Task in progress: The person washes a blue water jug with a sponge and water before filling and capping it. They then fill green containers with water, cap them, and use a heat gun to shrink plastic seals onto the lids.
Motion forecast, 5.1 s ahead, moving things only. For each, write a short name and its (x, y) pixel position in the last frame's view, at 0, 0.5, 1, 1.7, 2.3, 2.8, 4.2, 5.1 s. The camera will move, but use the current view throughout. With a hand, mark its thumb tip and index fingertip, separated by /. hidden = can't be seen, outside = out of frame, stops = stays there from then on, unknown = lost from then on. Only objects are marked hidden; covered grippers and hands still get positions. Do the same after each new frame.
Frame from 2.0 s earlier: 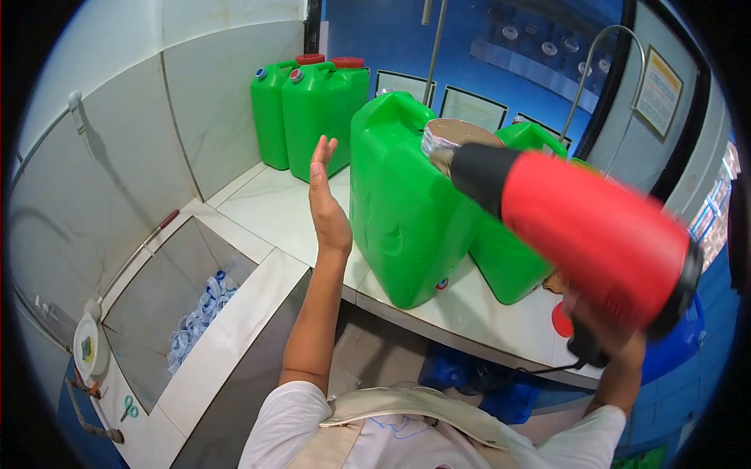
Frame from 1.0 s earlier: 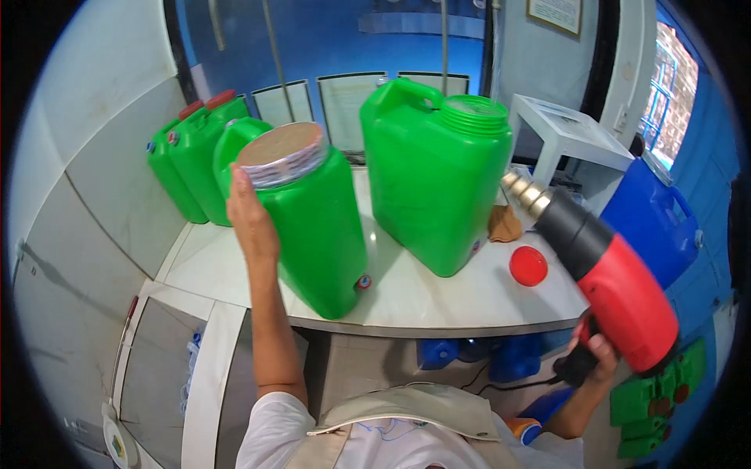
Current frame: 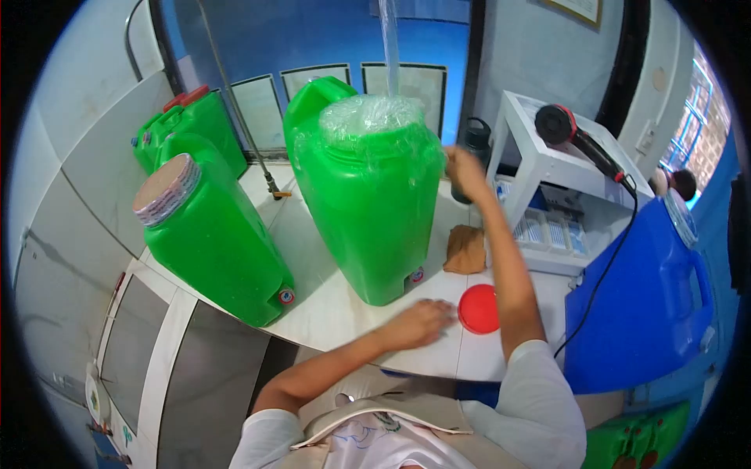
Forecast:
red screw lid: (480, 308) (447, 317) (330, 274) (321, 249) (386, 110) (384, 128) (373, 119) (373, 119)
left hand: (434, 333)/(450, 316) (433, 326)/(436, 319) (311, 275)/(308, 266) (312, 243)/(307, 233) (394, 116)/(378, 88) (360, 103)/(368, 99) (393, 210)/(371, 162) (496, 231)/(490, 232)
right hand: (453, 156)/(445, 146) (415, 197)/(410, 196) (415, 197)/(411, 197) (415, 187)/(413, 186) (432, 98)/(416, 90) (404, 103)/(382, 101) (544, 216)/(542, 213) (514, 254)/(516, 239)

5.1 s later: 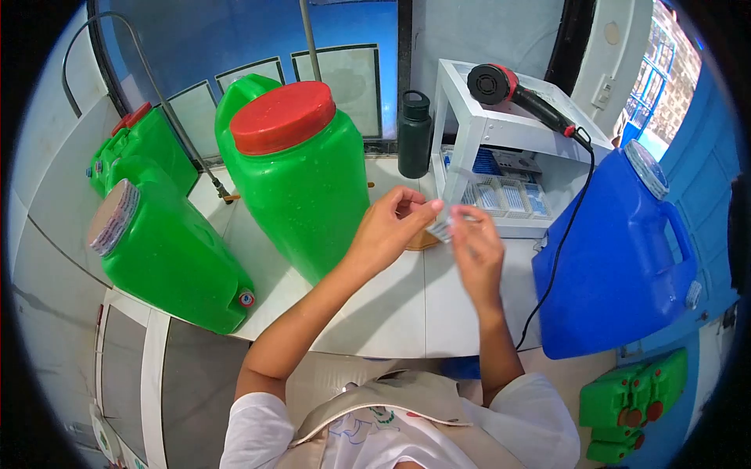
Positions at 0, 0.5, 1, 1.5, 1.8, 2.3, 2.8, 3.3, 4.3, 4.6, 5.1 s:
red and black heat gun: (507, 90) (507, 90) (507, 90) (507, 90) (507, 90) (507, 90) (507, 90) (507, 90) (550, 77) (531, 171) (506, 131)
printed plastic seal band: (441, 227) (362, 207) (276, 117) (282, 115) (279, 116) (282, 121) (275, 127) (277, 132) stops
left hand: (426, 204)/(422, 206) (350, 170)/(351, 166) (217, 121)/(223, 120) (224, 113)/(228, 106) (222, 127)/(223, 109) (219, 131)/(228, 121) (216, 143)/(221, 133) (221, 146)/(220, 126) (245, 155)/(231, 137) stops
right hand: (453, 226)/(453, 209) (381, 177)/(401, 159) (352, 100)/(334, 83) (334, 76)/(316, 55) (314, 77)/(288, 64) (298, 59)/(299, 57) (334, 27)/(322, 43) (398, 38)/(402, 26) (557, 129)/(539, 123) (542, 255)/(518, 225) (527, 209)/(505, 199)

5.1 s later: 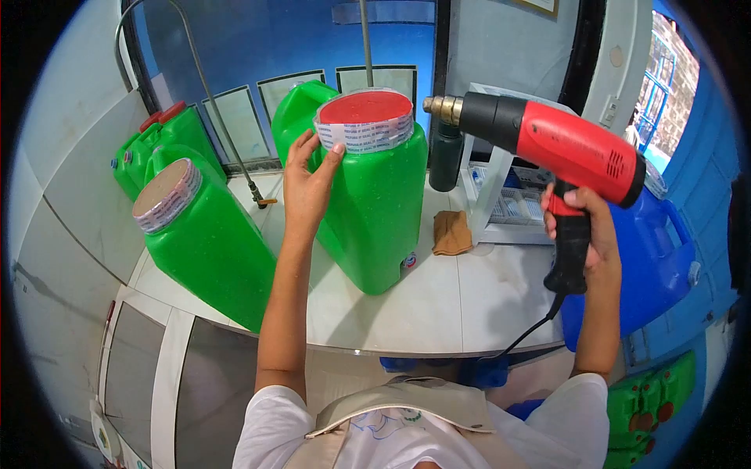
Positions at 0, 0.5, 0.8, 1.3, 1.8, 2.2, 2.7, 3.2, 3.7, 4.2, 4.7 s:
red and black heat gun: (552, 141) (486, 61) (461, 52) (554, 131) (558, 184) (488, 255) (383, 253) (544, 232) (483, 74) (374, 111) (406, 261)
left hand: (338, 143)/(321, 131) (340, 146)/(319, 130) (341, 147)/(318, 131) (339, 147)/(318, 130) (330, 147)/(308, 130) (274, 168)/(273, 145) (252, 190)/(266, 165) (304, 148)/(316, 125) (250, 181)/(260, 148) (228, 213)/(241, 175) (235, 232)/(251, 196)
right hand: (568, 192)/(551, 188) (511, 86)/(505, 100) (495, 87)/(490, 99) (585, 185)/(562, 180) (563, 226)/(541, 219) (471, 314)/(477, 283) (390, 307)/(401, 285) (542, 285)/(531, 267) (524, 103)/(518, 115) (446, 191)/(460, 168) (420, 319)/(429, 297)

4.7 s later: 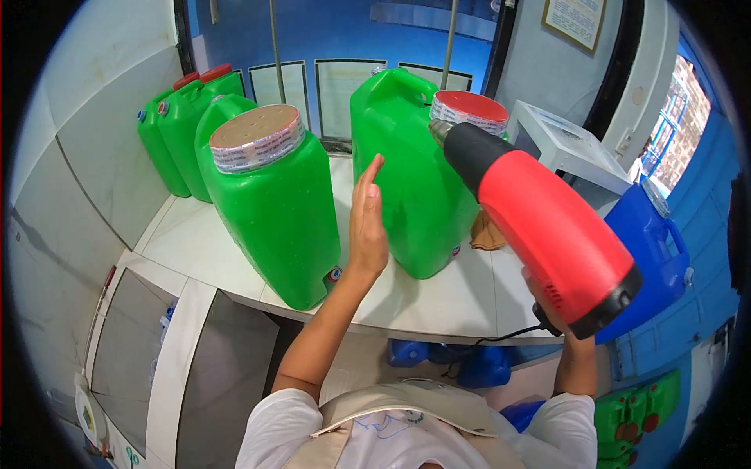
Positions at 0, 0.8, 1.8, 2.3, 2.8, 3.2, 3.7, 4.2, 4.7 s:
red and black heat gun: (540, 223) (571, 132) stops
green jug with brown lid: (277, 205) (277, 205) (277, 205) (277, 205) (277, 205) (277, 205) (277, 205) (286, 207) (329, 215)
green jug with red lid: (419, 176) (419, 176) (436, 193) (546, 238) (567, 257) (582, 250) stops
red screw lid: (471, 108) (471, 108) (482, 136) (624, 188) (607, 163) stops
printed plastic seal band: (468, 122) (468, 122) (475, 164) (617, 201) (602, 170) (598, 165) (603, 167) stops
left hand: (370, 184)/(376, 155) (353, 167)/(347, 160) (365, 185)/(370, 184) (467, 304)/(459, 291) (500, 290)/(496, 285) (536, 309)/(523, 291) (232, 234)/(226, 208) (235, 197)/(245, 195) (259, 242)/(267, 238)
right hand: (532, 274)/(540, 256) (580, 141)/(580, 124) (510, 230)/(492, 227) (610, 265)/(608, 250) (583, 293)/(583, 279) (612, 284)/(604, 277) (538, 294)/(546, 273) (337, 242)/(335, 238) (435, 237)/(413, 235)

